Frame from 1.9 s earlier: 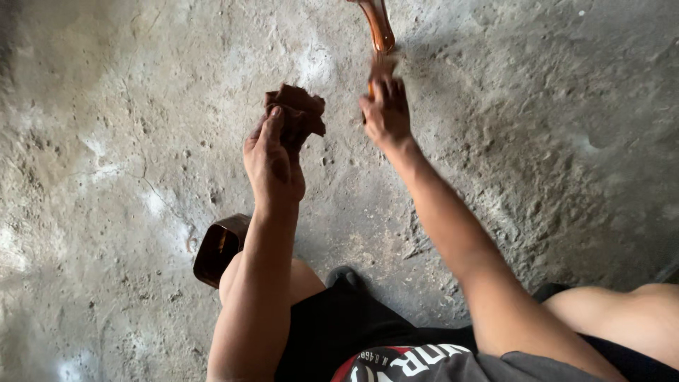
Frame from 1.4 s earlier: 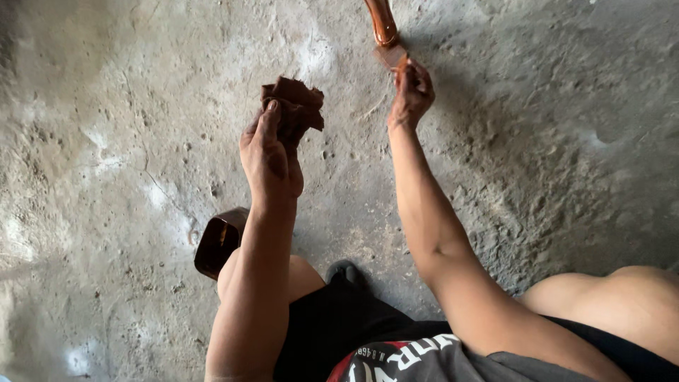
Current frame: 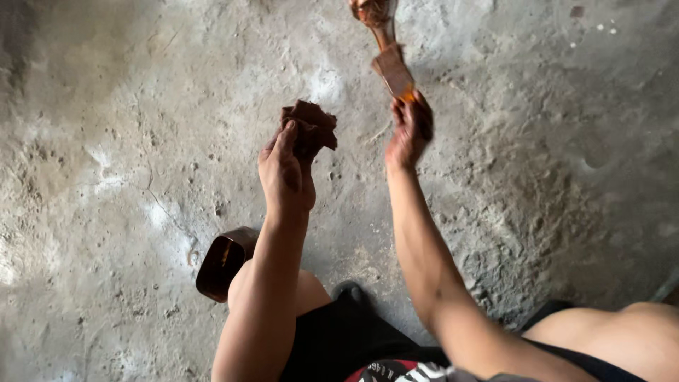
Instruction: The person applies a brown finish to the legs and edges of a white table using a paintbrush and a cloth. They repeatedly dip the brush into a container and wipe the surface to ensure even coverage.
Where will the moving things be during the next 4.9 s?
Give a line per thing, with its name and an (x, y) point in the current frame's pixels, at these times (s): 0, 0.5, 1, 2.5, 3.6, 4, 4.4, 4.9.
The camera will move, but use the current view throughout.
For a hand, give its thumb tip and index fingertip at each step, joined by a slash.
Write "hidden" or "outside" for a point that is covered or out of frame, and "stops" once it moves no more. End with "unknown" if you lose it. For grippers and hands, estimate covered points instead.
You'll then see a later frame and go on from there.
orange-handled paintbrush: (402, 87) (409, 121) outside hidden hidden outside hidden hidden
brown-stained cloth: (310, 127) (323, 131) (420, 118) hidden outside outside hidden outside
left hand: (288, 124)/(302, 117) (305, 127)/(322, 124) (347, 97)/(416, 111) unknown
right hand: (413, 102)/(419, 88) (429, 124)/(433, 121) outside unknown

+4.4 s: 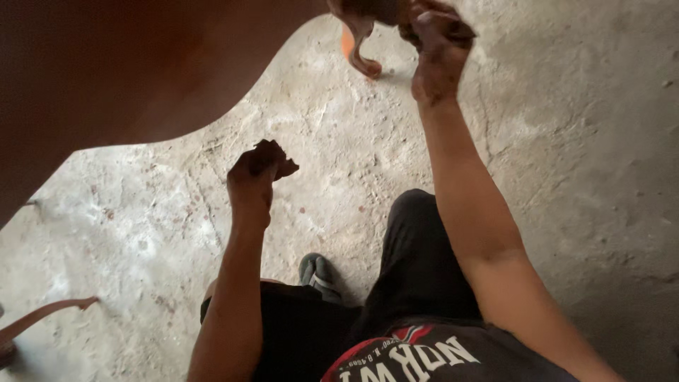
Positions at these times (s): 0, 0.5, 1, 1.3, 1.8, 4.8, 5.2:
orange-handled paintbrush: (416, 15) outside (369, 75) (339, 114) (320, 143) (254, 179) (264, 174)
brown-stained cloth: (273, 161) (290, 157) (294, 148) (336, 149) (357, 139) hidden (362, 28)
left hand: (280, 161)/(279, 153) (294, 159)/(293, 149) (295, 146)/(293, 138) (312, 138)/(331, 133) (327, 149)/(342, 133) (273, 178)/(279, 184) (284, 178)/(286, 170)
right hand: (432, 20)/(432, 12) (445, 8)/outside outside (368, 128)/(379, 117) (375, 148)/(375, 117) unknown

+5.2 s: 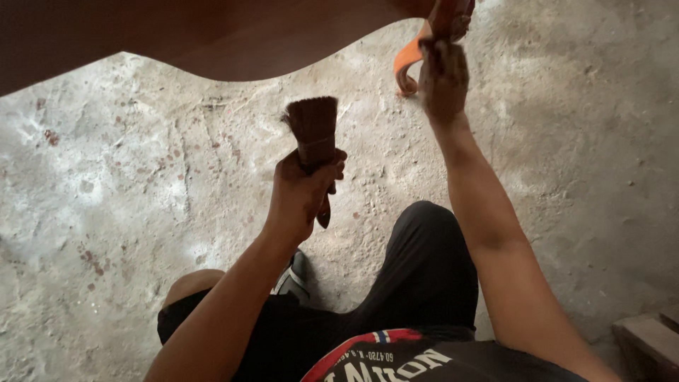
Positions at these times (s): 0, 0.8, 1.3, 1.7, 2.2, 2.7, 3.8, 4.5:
orange-handled paintbrush: (317, 154) (369, 141) (531, 81) (453, 90) (413, 94) (410, 93) (413, 119) (416, 105)
brown-stained cloth: (435, 51) (373, 155) (373, 134) (372, 135) (369, 152) (362, 144) (347, 138) (349, 142)
left hand: (340, 165)/(339, 158) (365, 124)/(381, 131) (373, 137)/(375, 115) (380, 135)/(375, 124) (371, 149)/(371, 139) (363, 144)/(362, 134) (347, 139)/(348, 128) (349, 144)/(351, 132)
right hand: (427, 53)/(424, 40) (357, 169)/(369, 140) (517, 85)/(528, 85) (456, 88)/(460, 86) (420, 95)/(419, 90) (413, 103)/(418, 98) (413, 113)/(420, 110) (417, 100)/(422, 98)

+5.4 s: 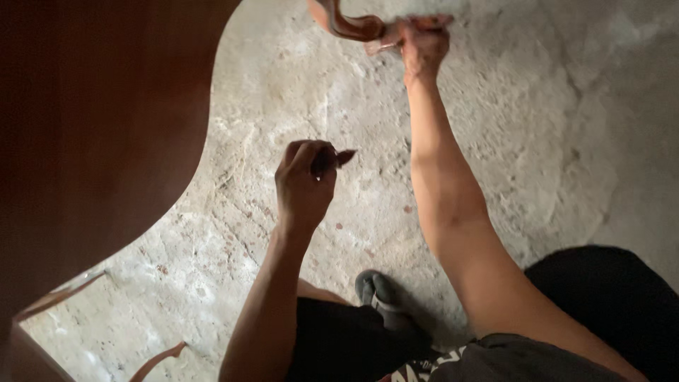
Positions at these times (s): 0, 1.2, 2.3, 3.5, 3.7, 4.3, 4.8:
orange-handled paintbrush: (405, 31) outside outside hidden hidden hidden hidden
brown-stained cloth: (331, 160) outside outside hidden hidden hidden outside
left hand: (329, 157)/(325, 147) outside (359, 4)/outside unknown
right hand: (414, 17)/(421, 25) outside outside unknown

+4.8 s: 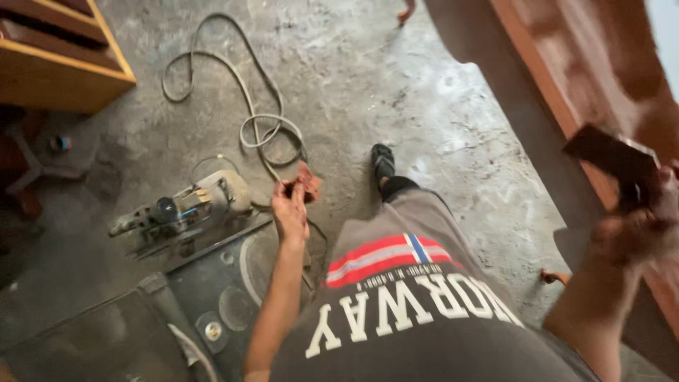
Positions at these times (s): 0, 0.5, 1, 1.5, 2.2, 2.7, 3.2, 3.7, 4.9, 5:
orange-handled paintbrush: (642, 170) outside outside outside outside outside outside outside outside outside
brown-stained cloth: (303, 185) (198, 60) outside outside outside outside outside outside outside outside
left hand: (301, 177)/(301, 182) (202, 62)/(194, 53) outside outside outside outside outside outside outside outside
right hand: (667, 178)/(668, 169) outside outside outside outside outside outside outside outside outside

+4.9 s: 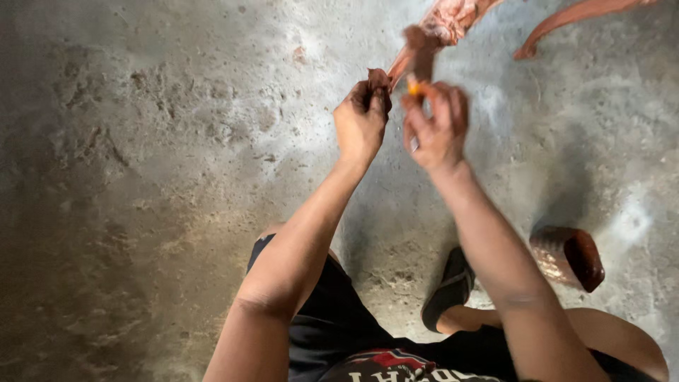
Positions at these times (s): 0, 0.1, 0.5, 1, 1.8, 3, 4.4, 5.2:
orange-handled paintbrush: (417, 81) (446, 51) (438, 81) (482, 13) (399, 89) (379, 84) (374, 131) (497, 133)
brown-stained cloth: (377, 85) (370, 78) (367, 79) (372, 78) (340, 74) (336, 76) (311, 84) (373, 87)
left hand: (379, 89)/(382, 90) (372, 83)/(375, 86) (369, 86)/(372, 85) (375, 82)/(378, 80) (341, 78)/(344, 74) (338, 80)/(339, 75) (318, 92)/(322, 94) (374, 89)/(373, 83)
right hand: (419, 107)/(416, 93) (433, 97)/(429, 81) (436, 99)/(431, 89) (471, 49)/(466, 28) (390, 107)/(391, 98) (366, 100)/(369, 81) (371, 149)/(374, 141) (492, 141)/(488, 133)

